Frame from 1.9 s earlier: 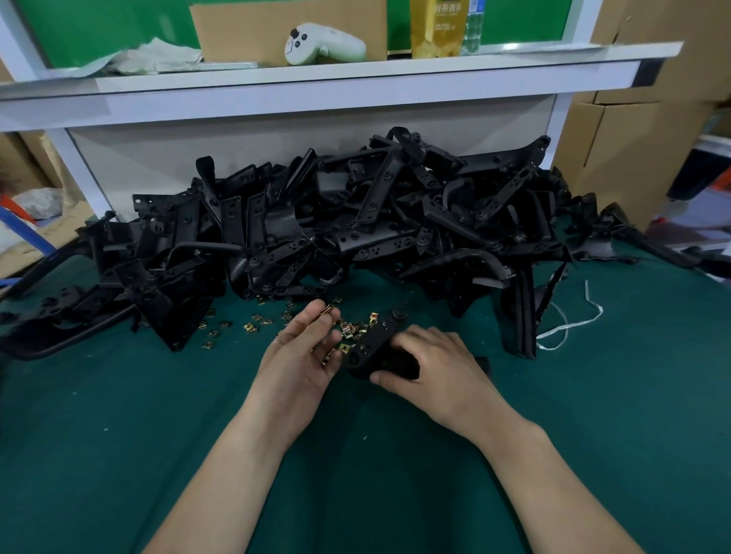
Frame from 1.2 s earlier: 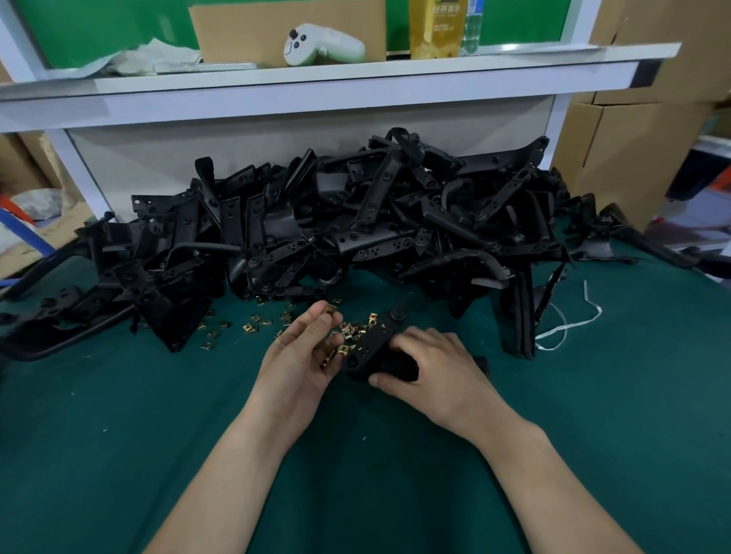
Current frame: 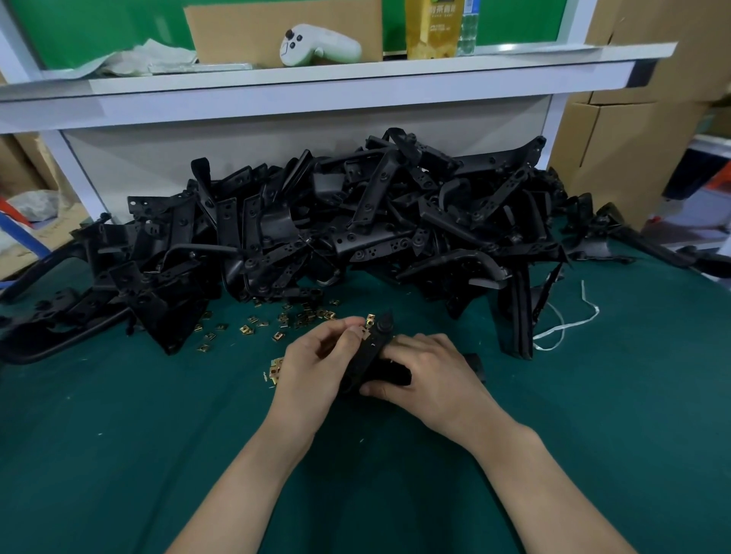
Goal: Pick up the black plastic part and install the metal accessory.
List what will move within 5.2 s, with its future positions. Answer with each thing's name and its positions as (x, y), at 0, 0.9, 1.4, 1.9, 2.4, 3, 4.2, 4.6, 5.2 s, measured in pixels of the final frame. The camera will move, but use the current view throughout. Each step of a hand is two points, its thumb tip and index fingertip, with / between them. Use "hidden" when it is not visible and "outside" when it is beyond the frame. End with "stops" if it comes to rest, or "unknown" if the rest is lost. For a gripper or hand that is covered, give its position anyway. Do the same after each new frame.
black plastic bracket: (380, 366) (388, 367) (390, 366) (388, 363) (399, 350) stops
small brass clip nut: (363, 331) (368, 332) (373, 336) (378, 336) (396, 321) stops
left hand: (356, 326)/(368, 315) (377, 338)/(373, 316) (386, 354)/(371, 332) (364, 332)/(364, 323) (349, 359)/(334, 349) (333, 341)/(333, 339) (313, 314)/(318, 301) (317, 317)/(331, 298) (320, 312)/(327, 301)
right hand: (357, 384)/(361, 359) (363, 380)/(361, 360) (368, 379)/(374, 370) (363, 375)/(368, 353) (379, 360)/(393, 340) stops

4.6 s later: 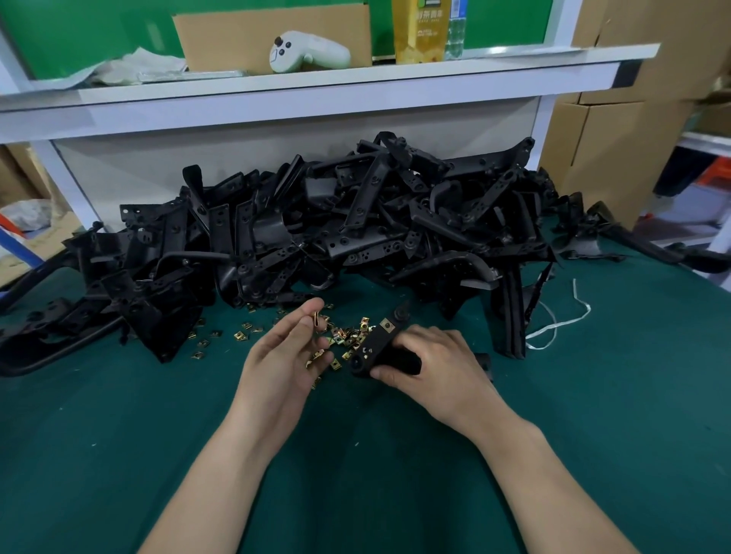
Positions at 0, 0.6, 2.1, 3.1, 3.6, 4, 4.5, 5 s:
small brass clip nut: (315, 318) (317, 313) (328, 320) (328, 324) (330, 324) (322, 320) (321, 318) (312, 316)
left hand: (310, 321)/(324, 302) (313, 317)/(320, 306) (324, 327)/(333, 308) (324, 331)/(327, 310) (327, 334)/(330, 311) (323, 334)/(324, 307) (317, 325)/(332, 312) (314, 325)/(329, 310)

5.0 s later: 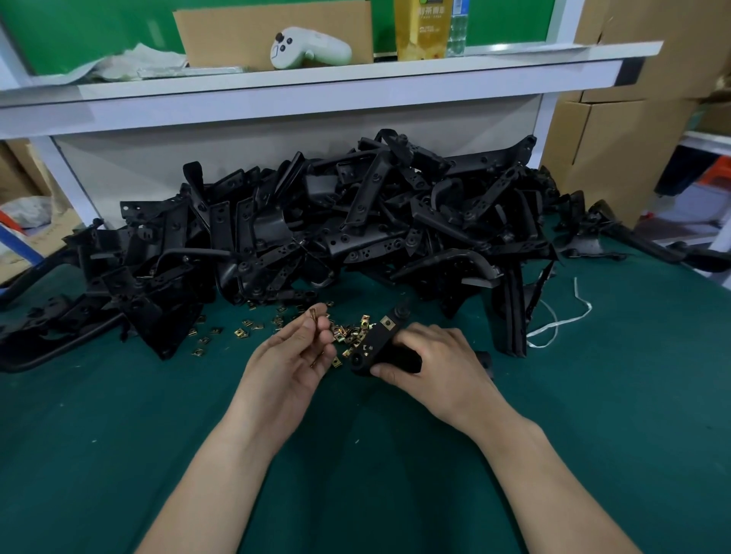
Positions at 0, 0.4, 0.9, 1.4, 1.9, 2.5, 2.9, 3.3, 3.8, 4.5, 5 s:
small brass clip nut: (313, 313) (310, 313) (318, 313) (323, 315) (317, 310) (316, 305) (320, 314) (345, 331) (358, 339) (358, 342) (363, 345)
left hand: (315, 323)/(329, 308) (314, 325)/(329, 305) (316, 316)/(327, 301) (324, 326)/(328, 301) (319, 315)/(330, 303) (317, 311)/(326, 301) (320, 316)/(328, 312) (332, 329)/(351, 328) (348, 333)/(365, 332) (350, 335)/(365, 330) (347, 330)/(354, 325)

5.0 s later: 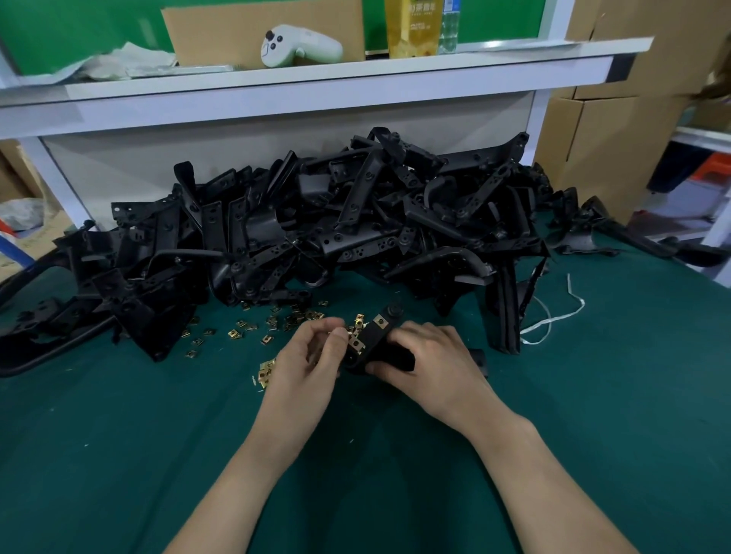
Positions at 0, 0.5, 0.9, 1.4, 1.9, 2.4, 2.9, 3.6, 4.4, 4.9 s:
black plastic bracket: (385, 351) (386, 350) (387, 337) (380, 358) (351, 300) (368, 281) (368, 279) (378, 351) (376, 368) (377, 372)
small brass clip nut: (356, 344) (358, 347) (360, 335) (351, 326) (350, 327) (350, 329) (345, 329) (353, 310) (346, 325) (346, 325)
left hand: (341, 330)/(347, 324) (371, 362)/(359, 350) (372, 353)/(360, 330) (355, 337)/(355, 315) (337, 332)/(336, 324) (357, 337)/(332, 298) (346, 337)/(327, 305) (346, 324)/(336, 292) (346, 333)/(347, 316) (347, 332)/(349, 317)
right hand: (366, 362)/(375, 344) (370, 365)/(378, 349) (372, 350)/(372, 333) (375, 336)/(382, 308) (380, 330)/(381, 324) (388, 330)/(392, 334) (369, 339)/(391, 294) (387, 302)/(392, 304) (367, 343)/(380, 316) (366, 341)/(385, 318)

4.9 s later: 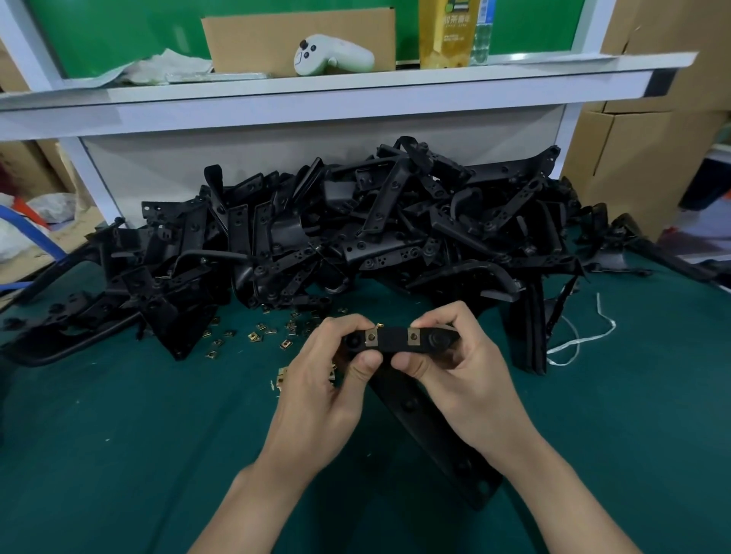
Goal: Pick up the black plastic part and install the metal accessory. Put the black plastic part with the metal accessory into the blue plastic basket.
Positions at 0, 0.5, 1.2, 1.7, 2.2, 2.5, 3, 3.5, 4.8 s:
black plastic bracket: (399, 386) (400, 383) (404, 392) (473, 383) outside outside hidden hidden hidden
left hand: (372, 344)/(375, 329) (375, 344)/(375, 329) (385, 356)/(389, 348) (452, 361)/(481, 369) outside outside (638, 385)/(645, 375) (317, 342)/(291, 315) (415, 387)/(429, 373)
right hand: (392, 354)/(412, 331) (393, 353)/(415, 331) (410, 337)/(407, 343) (495, 335)/(494, 325) outside unknown

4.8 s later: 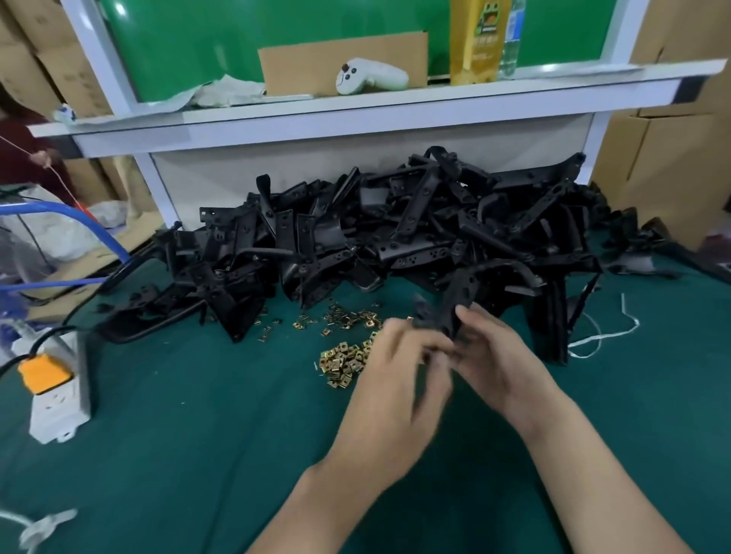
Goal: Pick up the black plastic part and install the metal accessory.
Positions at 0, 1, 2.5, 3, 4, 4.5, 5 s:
black plastic bracket: (448, 311) (446, 336) (451, 334) (452, 334) (450, 333) (445, 334) (440, 336)
small brass clip nut: hidden hidden (343, 311) (382, 324) (392, 323) (378, 321) (392, 323)
left hand: (444, 359)/(456, 348) (369, 340)/(364, 333) (338, 311)/(351, 304) (378, 330)/(383, 313) (387, 328)/(393, 317) (374, 314)/(388, 329) (389, 331)/(393, 317)
right hand: (451, 312)/(443, 309) (448, 320)/(440, 319) (449, 314)/(444, 316) (450, 315)/(444, 315) (435, 321)/(446, 305) (429, 324)/(437, 308) (429, 327)/(434, 308)

